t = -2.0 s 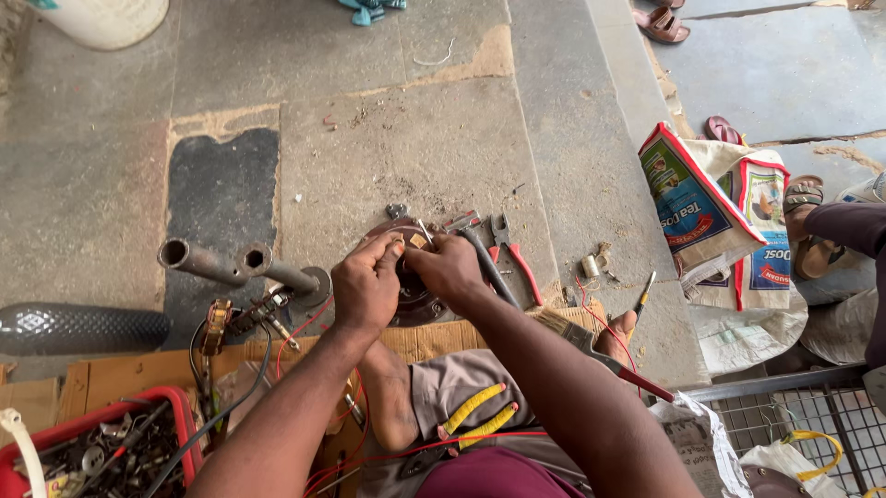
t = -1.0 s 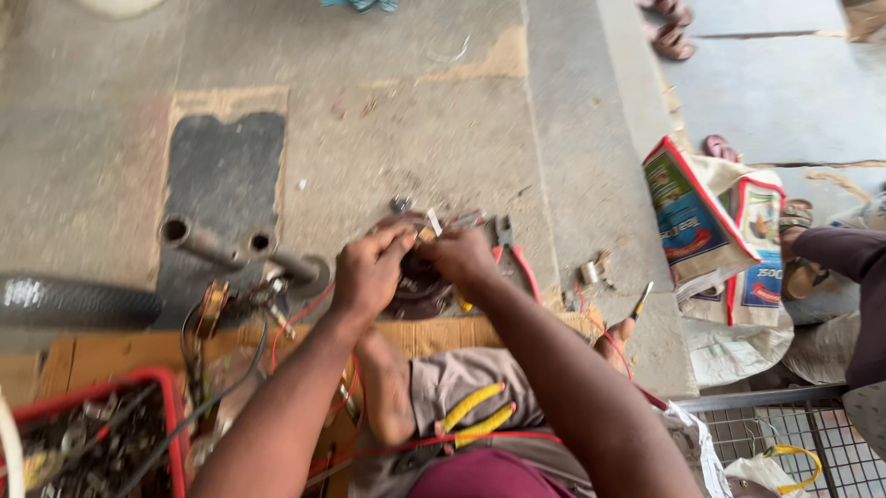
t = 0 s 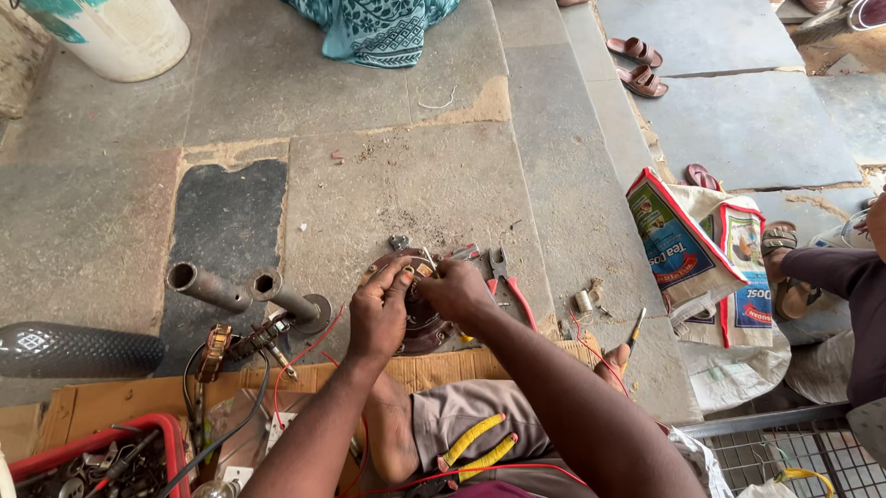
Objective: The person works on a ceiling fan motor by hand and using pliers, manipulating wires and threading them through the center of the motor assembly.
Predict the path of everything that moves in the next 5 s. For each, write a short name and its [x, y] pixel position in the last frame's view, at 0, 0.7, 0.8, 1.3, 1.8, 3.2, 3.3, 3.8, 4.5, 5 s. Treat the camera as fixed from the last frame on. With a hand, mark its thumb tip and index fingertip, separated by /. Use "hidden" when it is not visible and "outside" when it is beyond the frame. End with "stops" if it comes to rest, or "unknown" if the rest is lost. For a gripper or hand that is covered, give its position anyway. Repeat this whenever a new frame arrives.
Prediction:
yellow-handled screwdriver: [444, 293] [436, 284] [435, 283] [429, 277] [451, 300] hidden hidden hidden hidden hidden
thin fan motor wires: [414, 273] [413, 275] [414, 278] [417, 277] [414, 275] [412, 295] [414, 293] [415, 290] [415, 292] [419, 296]
left hand: [407, 275]/[407, 263] [407, 277]/[407, 266] [407, 277]/[406, 266] [409, 277]/[410, 267] [411, 273]/[414, 267] [406, 292]/[412, 294] [408, 292]/[414, 293] [411, 294]/[416, 293] [412, 296]/[417, 301] [420, 301]/[420, 308]
right hand: [421, 285]/[427, 289] [423, 288]/[445, 306] [428, 292]/[447, 305] [425, 295]/[426, 295] [425, 284]/[434, 299] [447, 315]/[442, 301] [443, 311]/[438, 298] [438, 302]/[433, 292] [440, 296]/[432, 290] [445, 294]/[436, 296]

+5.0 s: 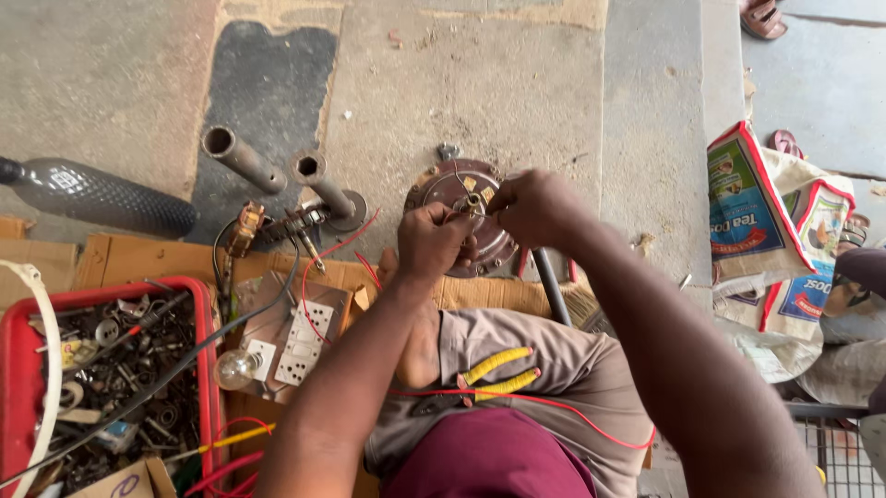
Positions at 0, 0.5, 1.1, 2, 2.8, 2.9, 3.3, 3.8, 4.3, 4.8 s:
yellow-handled screwdriver: hidden hidden hidden hidden hidden hidden [513, 248] [492, 280] [489, 300] [483, 285]
left hand: [472, 217]/[470, 225] [466, 214]/[449, 182] [467, 214]/[465, 165] [469, 212]/[472, 167] [462, 232]/[472, 160] [479, 233]/[479, 154] [492, 212]/[504, 153] [457, 196]/[446, 183] [466, 191]/[458, 187] [469, 188]/[450, 190]
right hand: [501, 215]/[489, 215] [494, 220]/[486, 209] [493, 214]/[486, 205] [489, 212]/[482, 203] [503, 205]/[493, 210] [507, 212]/[493, 208] [476, 217]/[484, 237] [469, 237]/[464, 252] [478, 242]/[474, 250] [461, 237]/[468, 242]

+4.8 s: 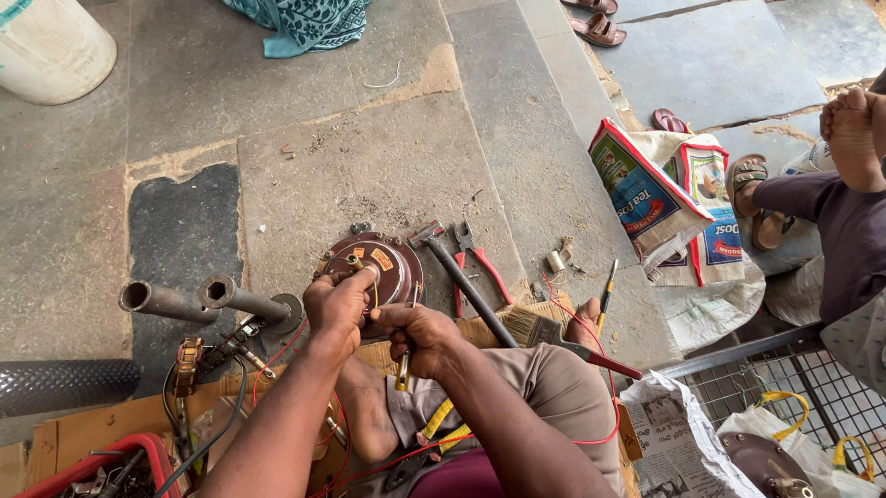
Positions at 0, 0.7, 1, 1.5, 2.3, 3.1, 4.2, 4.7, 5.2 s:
yellow-handled screwdriver: [408, 346] [425, 317] [429, 308] [403, 300] [398, 338] [466, 331] hidden hidden [416, 294]
thin fan motor wires: [374, 297] [379, 290] [370, 281] [364, 275] [366, 278] [370, 281] [378, 267] stops
left hand: [370, 267]/[356, 274] [375, 265]/[364, 280] [363, 256]/[346, 256] [360, 261]/[351, 248] [365, 262]/[361, 253] [362, 256]/[357, 247] [375, 256]/[373, 251] [374, 252]/[372, 251] [371, 252]/[364, 245]
right hand: [375, 311]/[383, 314] [395, 289]/[404, 289] [396, 268]/[404, 251] [368, 275]/[370, 286] [370, 286]/[366, 304] [431, 288]/[432, 279] [377, 262]/[382, 258] [374, 253]/[384, 256] [405, 225]/[401, 242]

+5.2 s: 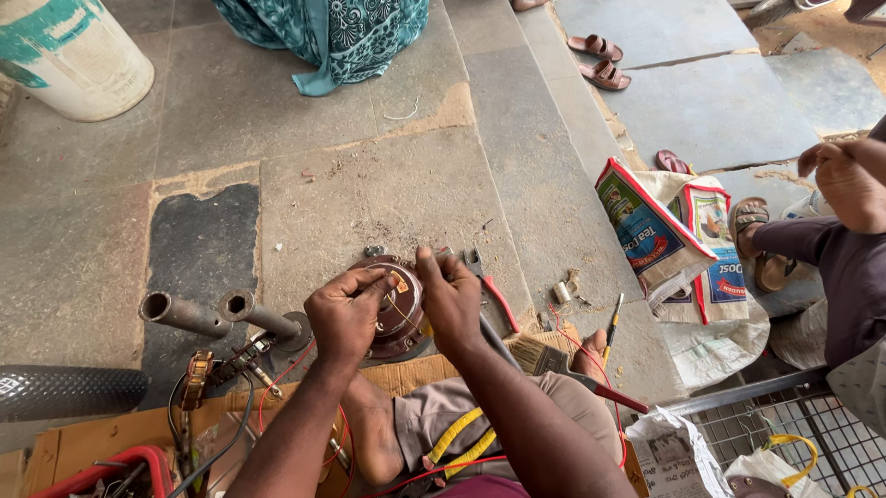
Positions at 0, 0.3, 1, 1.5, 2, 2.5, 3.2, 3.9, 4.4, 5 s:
yellow-handled screwdriver: [431, 321] [432, 313] [436, 295] [450, 301] [445, 309] [427, 290] [415, 283] [443, 313] [438, 308] [445, 316]
left hand: [389, 277]/[383, 271] [391, 269]/[387, 259] [396, 301]/[383, 287] [381, 287]/[377, 276] [380, 286]/[383, 275] [384, 286]/[386, 277] [388, 289]/[388, 278] [386, 295]/[387, 279] stops
right hand: [424, 253]/[418, 269] [390, 292]/[390, 289] [401, 262]/[406, 258] [418, 281]/[411, 269] [413, 309]/[409, 304] [407, 306]/[405, 301] [403, 291]/[411, 286] [407, 298]/[406, 299] [401, 299]/[393, 300] [406, 301]/[407, 297]

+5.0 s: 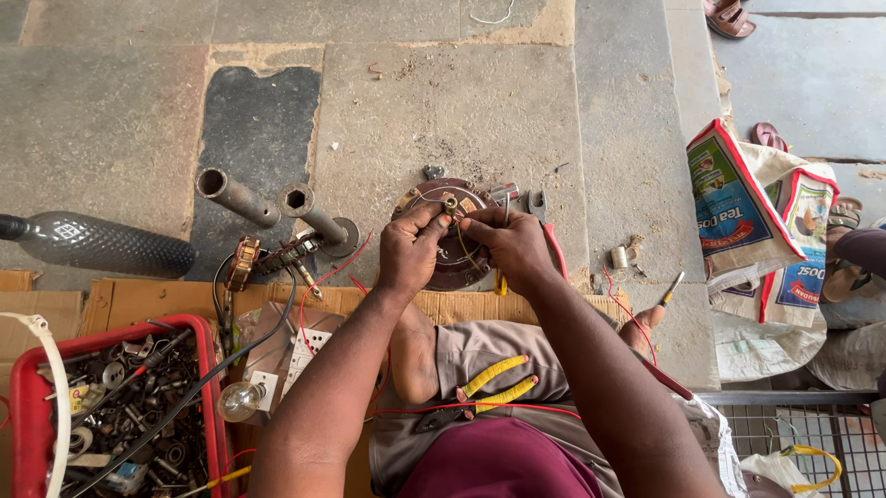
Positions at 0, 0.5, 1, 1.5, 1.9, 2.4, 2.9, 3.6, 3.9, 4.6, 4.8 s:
yellow-handled screwdriver: [504, 249] [492, 247] [491, 244] [497, 245] [496, 247] [494, 240] [487, 205] [490, 212] [497, 212] [497, 228] [491, 245]
thin fan motor wires: [457, 228] [454, 226] [453, 225] [454, 224] [457, 215] [445, 191] [440, 194] [453, 202] [454, 203] stops
left hand: [447, 216]/[452, 203] [446, 218]/[448, 203] [445, 217]/[449, 203] [446, 214]/[450, 198] [451, 198]/[451, 193] [448, 198]/[432, 176] [433, 192]/[430, 179] [442, 203]/[453, 188] [444, 204]/[455, 196] [449, 218]/[455, 207] [446, 214]/[456, 204]
right hand: [466, 225]/[466, 220] [462, 221]/[456, 213] [462, 222]/[459, 221] [463, 220]/[461, 217] [462, 218]/[459, 218] [457, 215]/[454, 190] [449, 208]/[450, 201] [461, 206]/[459, 199] [463, 202]/[457, 200] [464, 201]/[468, 218] [468, 205]/[466, 216]

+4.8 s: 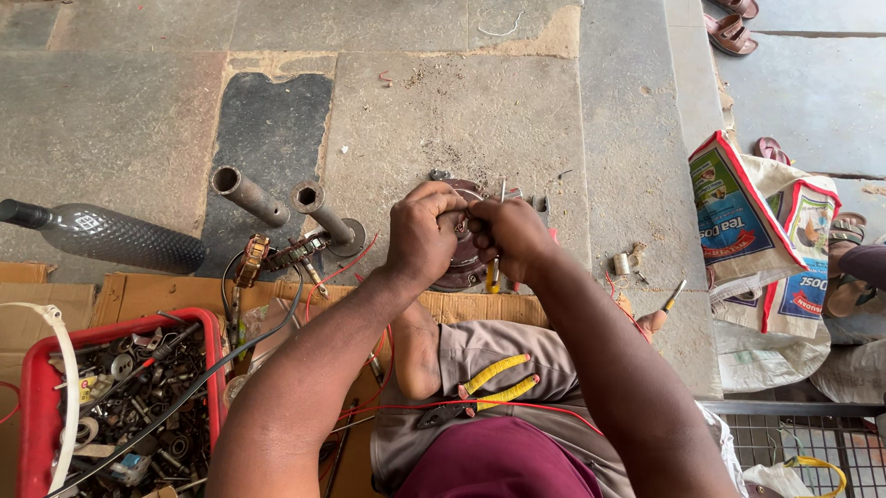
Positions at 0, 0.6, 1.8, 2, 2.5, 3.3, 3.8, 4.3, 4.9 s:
yellow-handled screwdriver: [497, 245] [495, 230] [472, 258] [479, 259] hidden hidden hidden hidden [468, 278]
thin fan motor wires: [468, 199] [467, 195] [446, 216] [449, 215] [452, 210] [450, 210] [446, 214] [451, 206] [452, 215]
left hand: [454, 213]/[464, 203] [446, 208]/[462, 198] [437, 210]/[429, 205] [442, 212]/[433, 209] [441, 209]/[432, 207] [438, 207]/[430, 202] stops
right hand: [475, 206]/[473, 216] [473, 217]/[470, 196] [454, 218]/[444, 230] [456, 216]/[451, 228] [459, 223]/[463, 208] [455, 231]/[457, 210] [457, 219]/[451, 227] [465, 231]/[461, 205] [458, 216]/[457, 229]

